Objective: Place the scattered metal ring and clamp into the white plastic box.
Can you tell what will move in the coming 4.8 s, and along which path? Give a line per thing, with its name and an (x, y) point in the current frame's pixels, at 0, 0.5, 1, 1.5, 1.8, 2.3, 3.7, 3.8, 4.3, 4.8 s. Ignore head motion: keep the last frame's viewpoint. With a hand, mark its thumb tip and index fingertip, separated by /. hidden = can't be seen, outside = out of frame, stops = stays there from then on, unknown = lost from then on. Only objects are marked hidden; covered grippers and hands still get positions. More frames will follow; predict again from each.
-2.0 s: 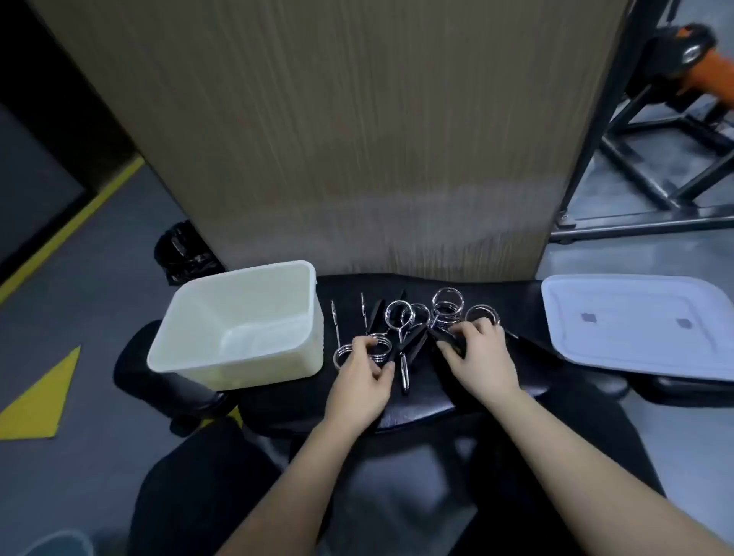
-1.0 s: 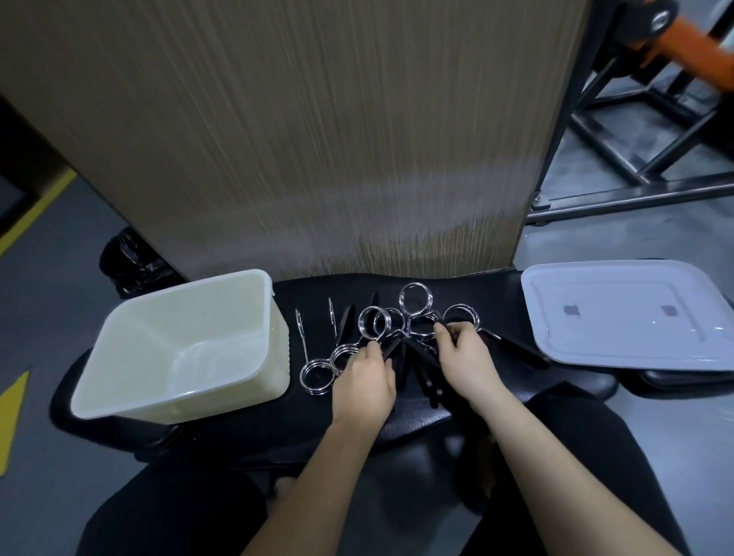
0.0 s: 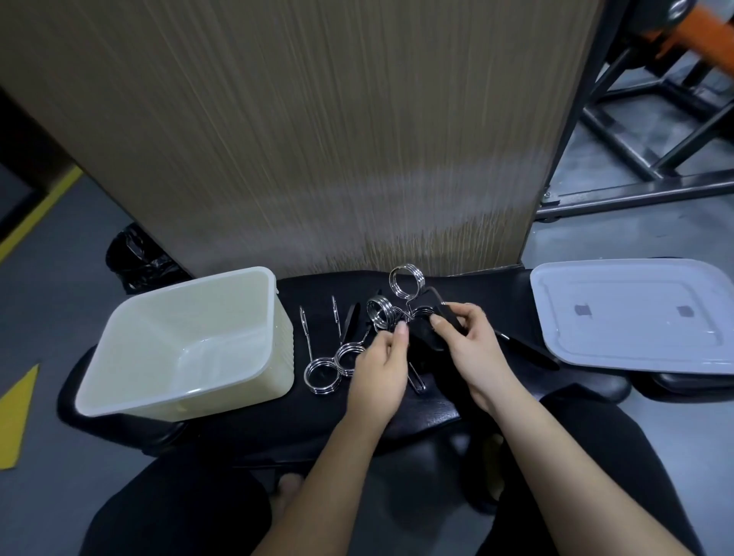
metal spring clamp with black grip: (385, 321) (378, 316) (305, 277) (193, 340) (222, 357) (248, 369) stops
metal spring clamp with black grip: (411, 298) (440, 282) (441, 283) (323, 282) (273, 294) (281, 281) (245, 344) (253, 345) stops
left hand: (405, 329)/(409, 353) (390, 339)/(403, 341) (295, 311)/(301, 325) (154, 363)/(151, 364) (185, 375)/(180, 376) (193, 395)/(213, 398) (211, 341)/(215, 338) (220, 340)/(227, 334) (219, 338)/(228, 334) (238, 381)/(245, 393)
right hand: (433, 317)/(439, 306) (461, 299)/(462, 299) (455, 315)/(435, 336) (347, 316)/(338, 336) (306, 319)/(307, 344) (309, 301)/(310, 323) (257, 324)/(273, 290) (260, 325)/(274, 290) (258, 327)/(273, 291) (271, 332)/(274, 315)

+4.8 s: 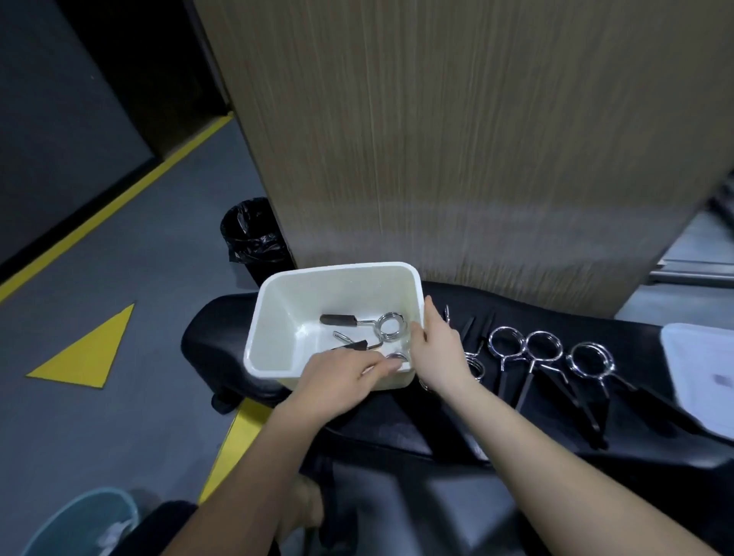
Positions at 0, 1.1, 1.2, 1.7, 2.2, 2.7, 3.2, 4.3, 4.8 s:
metal spring clamp with black grip: (506, 357) (506, 357) (502, 356) (512, 348) (513, 340) (472, 294) (353, 304) (369, 349) (374, 340)
metal spring clamp with black grip: (540, 361) (540, 361) (540, 361) (538, 359) (532, 358) (513, 339) (485, 343) (492, 352) (491, 348)
left hand: (396, 357)/(383, 371) (517, 385)/(497, 385) (513, 385)/(494, 386) (504, 370)/(496, 368) (488, 380)/(495, 371) (440, 328)/(437, 319) (324, 312)/(318, 317) (357, 318)/(367, 319) (379, 340)/(400, 329)
right hand: (416, 322)/(414, 308) (548, 390)/(558, 384) (553, 379)/(559, 375) (574, 369)/(567, 371) (556, 391)/(553, 396) (536, 371)/(531, 366) (509, 378)/(505, 371) (509, 386)/(505, 377) (512, 385)/(508, 380)

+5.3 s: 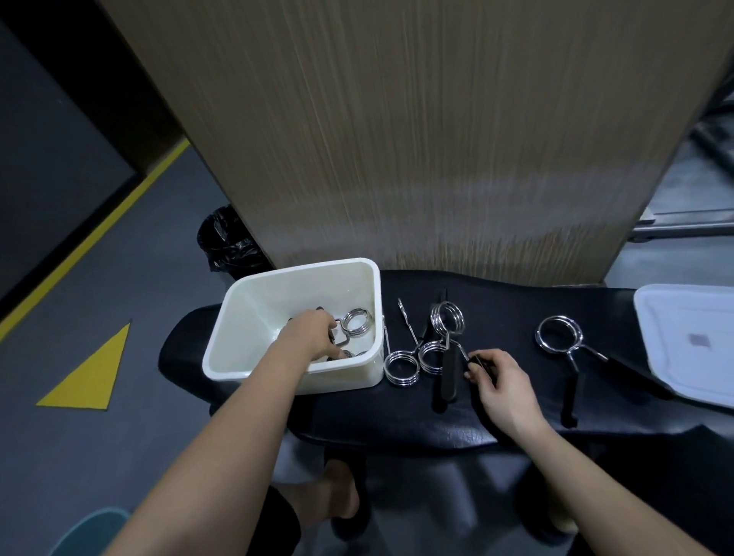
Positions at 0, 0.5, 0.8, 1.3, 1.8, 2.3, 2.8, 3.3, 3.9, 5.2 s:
white plastic box: (298, 326) (298, 326) (298, 326) (312, 333) (316, 328) (321, 328) (321, 330) (312, 329) stops
metal spring clamp with black grip: (450, 336) (437, 295) (336, 281) (263, 306) (261, 350) (268, 353) stops
metal spring clamp with black grip: (400, 353) (400, 353) (400, 353) (400, 353) (400, 353) (400, 353) (400, 353) (400, 353) (412, 351) (283, 329)
left hand: (344, 358)/(330, 336) (344, 290)/(347, 300) (337, 290)/(352, 298) (222, 336)/(205, 314) (222, 345)/(208, 315) (228, 335)/(216, 308) (244, 316)/(231, 313) (274, 317)/(233, 309) (275, 313)/(232, 312) (223, 319)/(229, 323)
right hand: (475, 369)/(471, 363) (464, 323)/(459, 317) (388, 298)/(386, 287) (315, 287)/(317, 290) (291, 323)/(282, 323) (325, 322)/(308, 315) (339, 264)/(334, 266) (463, 348)/(435, 324) (454, 322)/(439, 321) (301, 334)/(311, 331)

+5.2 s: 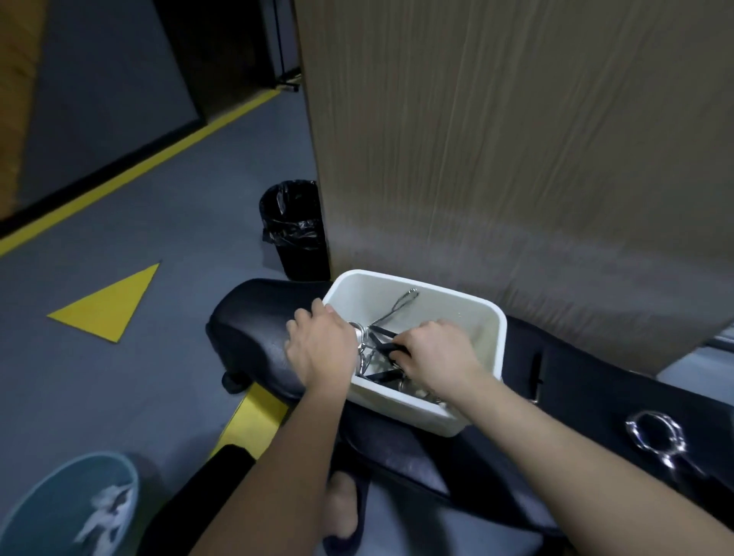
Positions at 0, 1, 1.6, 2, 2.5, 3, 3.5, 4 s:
metal spring clamp with black grip: (530, 395) (530, 395) (530, 395) (530, 395) (528, 385) (449, 279) (393, 359) (385, 366)
left hand: (322, 309)/(318, 313) (339, 308)/(317, 287) (320, 325)/(320, 324) (325, 339)/(317, 324) (322, 334)/(319, 325) (321, 328)/(327, 328) (325, 325)/(324, 328) (322, 331)/(322, 334)
right hand: (397, 350)/(403, 349) (392, 357)/(403, 356) (416, 302)/(412, 328) (561, 384)/(533, 344) (538, 401)/(547, 404) (460, 292)/(473, 308) (382, 394)/(387, 358) (399, 377)/(420, 328)

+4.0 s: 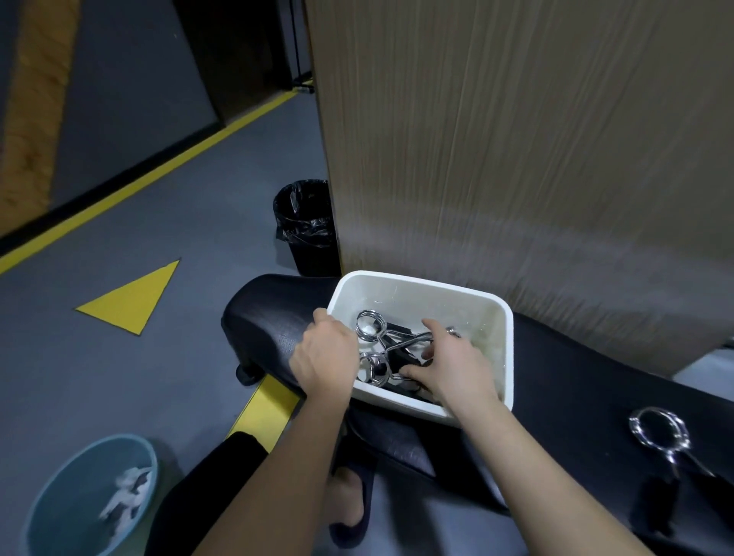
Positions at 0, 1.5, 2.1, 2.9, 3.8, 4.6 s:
white plastic box: (417, 346) (431, 354) (534, 378) (535, 373) (528, 367) (537, 363)
metal spring clamp with black grip: (388, 358) (479, 367) stops
metal spring clamp with black grips: (673, 449) (673, 449) (691, 462) (696, 311) (587, 356) (501, 361)
left hand: (326, 321)/(326, 324) (341, 324)/(347, 322) (433, 336)/(425, 328) (429, 344)/(422, 336) (432, 342)/(424, 333) (430, 338)/(422, 329)
right hand: (399, 367)/(421, 320) (500, 328)/(490, 331) (650, 465)/(699, 482) (720, 371)/(729, 381) (561, 295)/(551, 287) (482, 331)/(509, 351)

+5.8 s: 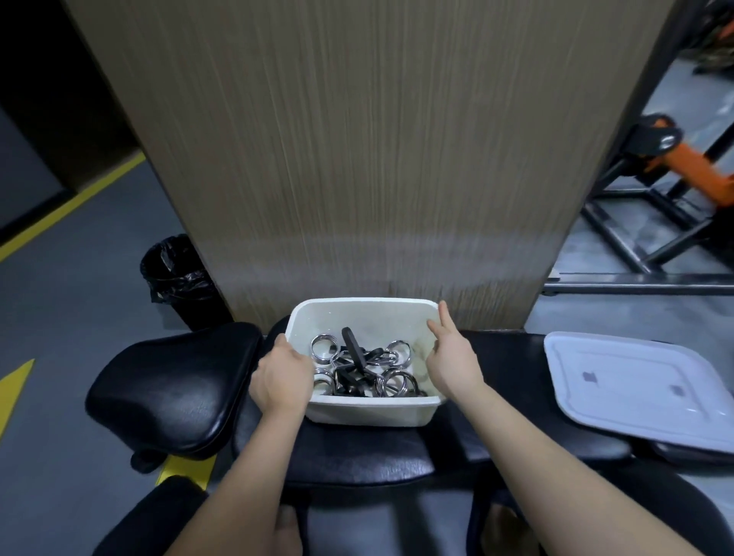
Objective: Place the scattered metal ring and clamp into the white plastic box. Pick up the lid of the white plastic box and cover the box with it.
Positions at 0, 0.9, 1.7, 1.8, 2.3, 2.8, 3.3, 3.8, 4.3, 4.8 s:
white plastic lid: (640, 389) (630, 390) (494, 239) (484, 245) (392, 302) (362, 349) (372, 351) (369, 351) (367, 356) (366, 382)
left hand: (286, 354)/(287, 349) (463, 365)/(445, 360) (429, 319)/(409, 315) (408, 304)/(390, 308) (307, 316)/(287, 299) (276, 341)/(257, 358) (300, 315)/(286, 325) (299, 314)/(288, 332) (302, 323)/(287, 312) (316, 311)/(310, 299)
right hand: (445, 349)/(430, 322) (552, 419)/(563, 415) (582, 279)/(597, 289) (589, 276)/(603, 278) (471, 329)/(477, 310) (425, 329)/(453, 341) (437, 326)/(448, 332) (437, 320)/(445, 330) (425, 328)/(420, 288) (402, 307)/(421, 294)

